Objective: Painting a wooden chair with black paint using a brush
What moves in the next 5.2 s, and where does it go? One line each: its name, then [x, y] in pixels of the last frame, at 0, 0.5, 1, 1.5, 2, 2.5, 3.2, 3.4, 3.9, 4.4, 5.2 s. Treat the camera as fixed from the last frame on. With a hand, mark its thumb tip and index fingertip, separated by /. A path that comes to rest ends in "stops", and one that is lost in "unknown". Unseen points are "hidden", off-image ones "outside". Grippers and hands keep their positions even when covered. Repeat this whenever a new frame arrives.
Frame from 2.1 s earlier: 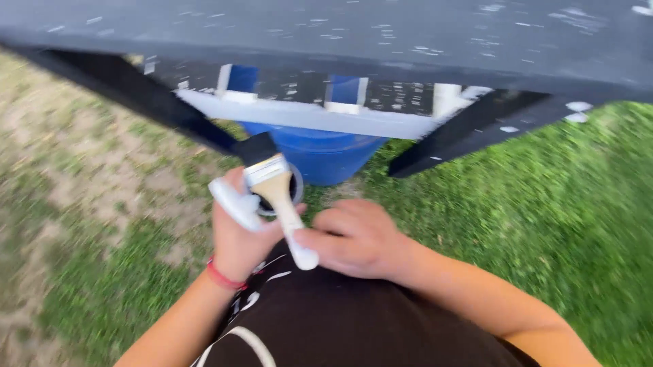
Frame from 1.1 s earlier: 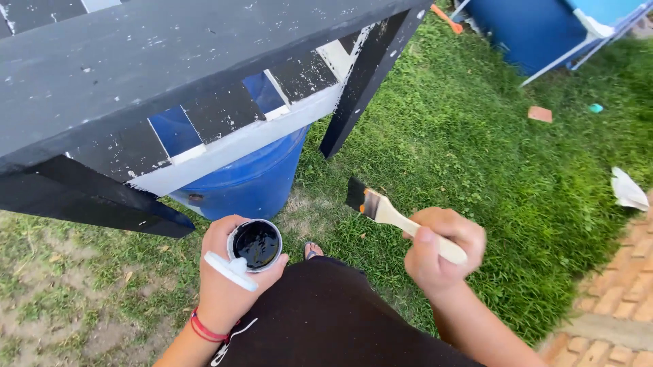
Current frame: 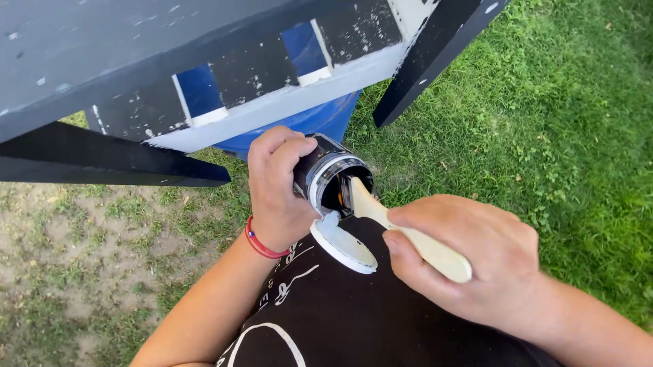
wooden-handled paintbrush: [386, 217] [452, 151] [438, 174] [419, 220] [462, 110] [457, 31] [442, 33] [426, 57] [440, 44] [463, 22] [422, 41]
jar of black paint with white flip lid: [333, 178] [379, 145] [332, 144] [321, 143] [321, 152] [303, 160] [301, 163] [292, 164] [287, 165] [287, 165] [274, 180]
left hand: [347, 177]/[309, 140] [384, 141]/[356, 113] [347, 149]/[320, 109] [335, 167]/[305, 110] [347, 179]/[311, 119] [326, 176]/[299, 129] [308, 195]/[297, 129] [301, 198]/[293, 128] [290, 203]/[287, 127] [313, 190]/[280, 129] [303, 198]/[276, 151]
right hand: [391, 230]/[396, 219] [449, 167]/[458, 145] [463, 193]/[472, 171] [435, 254]/[439, 251] [474, 156]/[468, 134] [453, 74]/[454, 53] [441, 68]/[432, 50] [428, 85]/[417, 72] [443, 70]/[429, 55] [460, 58]/[450, 38] [395, 83]/[390, 59]

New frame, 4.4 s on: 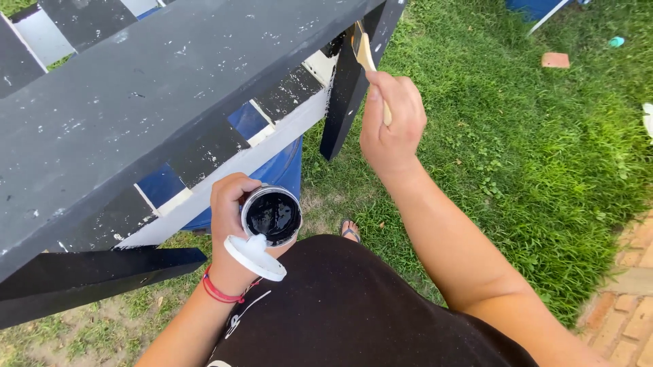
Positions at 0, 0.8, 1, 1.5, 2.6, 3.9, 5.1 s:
wooden-handled paintbrush: [368, 63] [344, 84] [343, 53] [338, 58] [327, 59] [327, 59] [344, 74]
jar of black paint with white flip lid: [271, 215] [264, 233] [264, 232] [261, 230] [269, 222] stops
left hand: [301, 228]/[256, 186] [295, 239]/[258, 206] [294, 241]/[254, 205] [289, 236]/[251, 203] [299, 228]/[262, 196] [299, 224]/[259, 195] [298, 221]/[259, 195]
right hand: [376, 87]/[364, 75] [335, 119]/[324, 103] [335, 69]/[329, 68] [329, 71]/[319, 70] [314, 58]/[308, 70] [329, 43]/[325, 66] [331, 77]/[316, 85]

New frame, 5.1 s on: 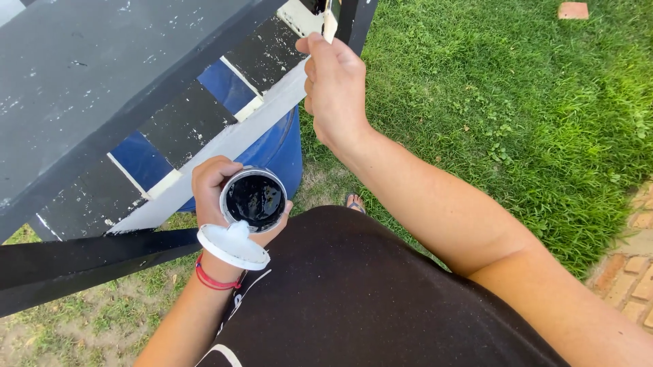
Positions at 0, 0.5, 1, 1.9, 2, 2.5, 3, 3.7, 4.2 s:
wooden-handled paintbrush: [330, 31] [332, 25] [329, 13] [319, 39] [319, 43] [318, 42] [338, 22] [329, 40] [351, 25]
jar of black paint with white flip lid: [253, 199] [252, 196] [252, 191] [251, 187] [248, 185] [251, 186] [249, 188] [243, 191] [239, 188]
left hand: [287, 198]/[243, 172] [288, 198]/[239, 168] [287, 193]/[237, 164] [285, 188]/[238, 159] [283, 188]/[235, 162] [285, 190]/[238, 160] [283, 191]/[233, 162] [278, 193]/[228, 164] [277, 191]/[223, 164]
right hand: [315, 35]/[299, 46] [320, 29]/[322, 56] [321, 11]/[325, 35] [313, 43]/[317, 64] [313, 52]/[318, 74] [311, 46]/[316, 71] [322, 30]/[325, 56] [323, 41]/[322, 68] [337, 38]/[338, 60]

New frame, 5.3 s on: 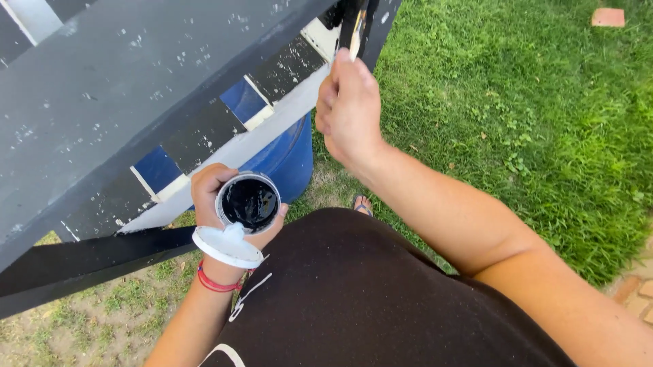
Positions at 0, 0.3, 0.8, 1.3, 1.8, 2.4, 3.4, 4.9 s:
wooden-handled paintbrush: [354, 49] [350, 51] [355, 56] [351, 30] [362, 20] [356, 9] [357, 18] [351, 70]
jar of black paint with white flip lid: [248, 202] [249, 202] [248, 203] [246, 200] [247, 202] [250, 201] [258, 208] [259, 210]
right hand: [338, 57]/[337, 84] [336, 60]/[335, 85] [338, 64]/[338, 83] [341, 44]/[335, 78] [351, 25]/[343, 54] [349, 8]/[336, 41] [354, 32]/[333, 63] [349, 86]/[340, 105]

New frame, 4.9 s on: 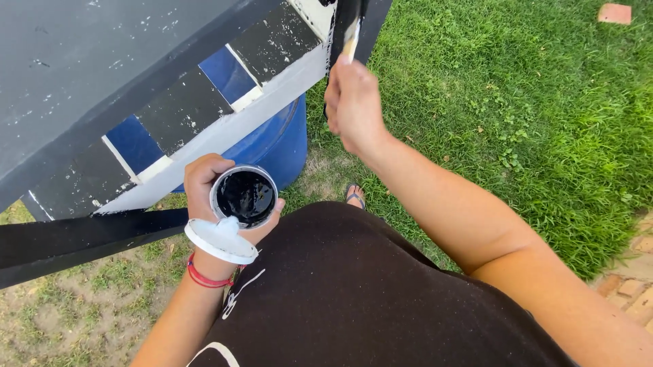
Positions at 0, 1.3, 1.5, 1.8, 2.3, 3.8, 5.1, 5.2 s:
wooden-handled paintbrush: [348, 53] [438, 19] [408, 52] [398, 72] [395, 64] [413, 26] [400, 29] [399, 60]
jar of black paint with white flip lid: [244, 196] [236, 186] [235, 186] [236, 187] [236, 185] [240, 183] [243, 179] [243, 178]
left hand: [275, 200]/[227, 166] [270, 194]/[223, 160] [268, 192]/[223, 159] [271, 193]/[224, 159] [272, 192]/[226, 159] [274, 192]/[230, 157] [277, 190]/[234, 154] [272, 186]/[228, 151]
right hand: [345, 70]/[334, 90] [439, 17]/[445, 54] [407, 52]/[408, 62] [395, 72]/[408, 95] [395, 67]/[402, 81] [420, 29]/[420, 45] [408, 44]/[417, 14] [406, 64]/[409, 47]

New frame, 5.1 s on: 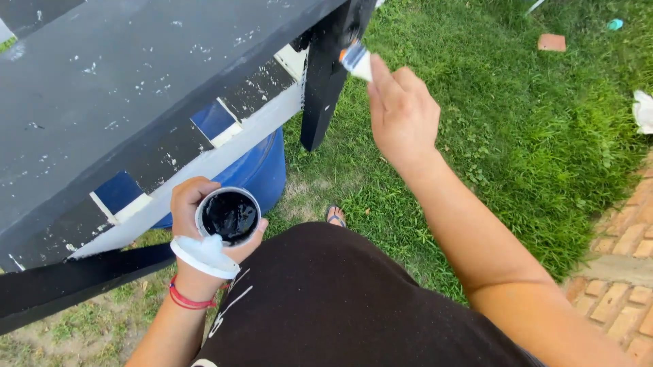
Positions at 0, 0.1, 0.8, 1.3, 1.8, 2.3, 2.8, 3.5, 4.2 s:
wooden-handled paintbrush: [367, 74] [368, 100] [424, 37] [387, 52] [366, 177] [433, 233] [311, 257] [291, 250] [403, 177]
jar of black paint with white flip lid: [228, 216] [228, 215] [231, 219] [232, 218] [238, 219] [257, 222] [254, 228] [255, 233] [246, 215]
left hand: [261, 225]/[218, 193] [257, 221]/[212, 191] [262, 227]/[219, 192] [263, 225]/[220, 192] [249, 236]/[229, 184] [274, 226]/[234, 193] [265, 229]/[229, 201] [274, 231]/[222, 208] [267, 224]/[224, 194]
right hand: [375, 87]/[381, 63] [375, 104]/[376, 90] [418, 56]/[430, 23] [397, 70]/[399, 42] [379, 184]/[374, 171] [496, 237]/[484, 225] [333, 284]/[326, 261] [302, 276]/[297, 251] [429, 213]/[428, 186]

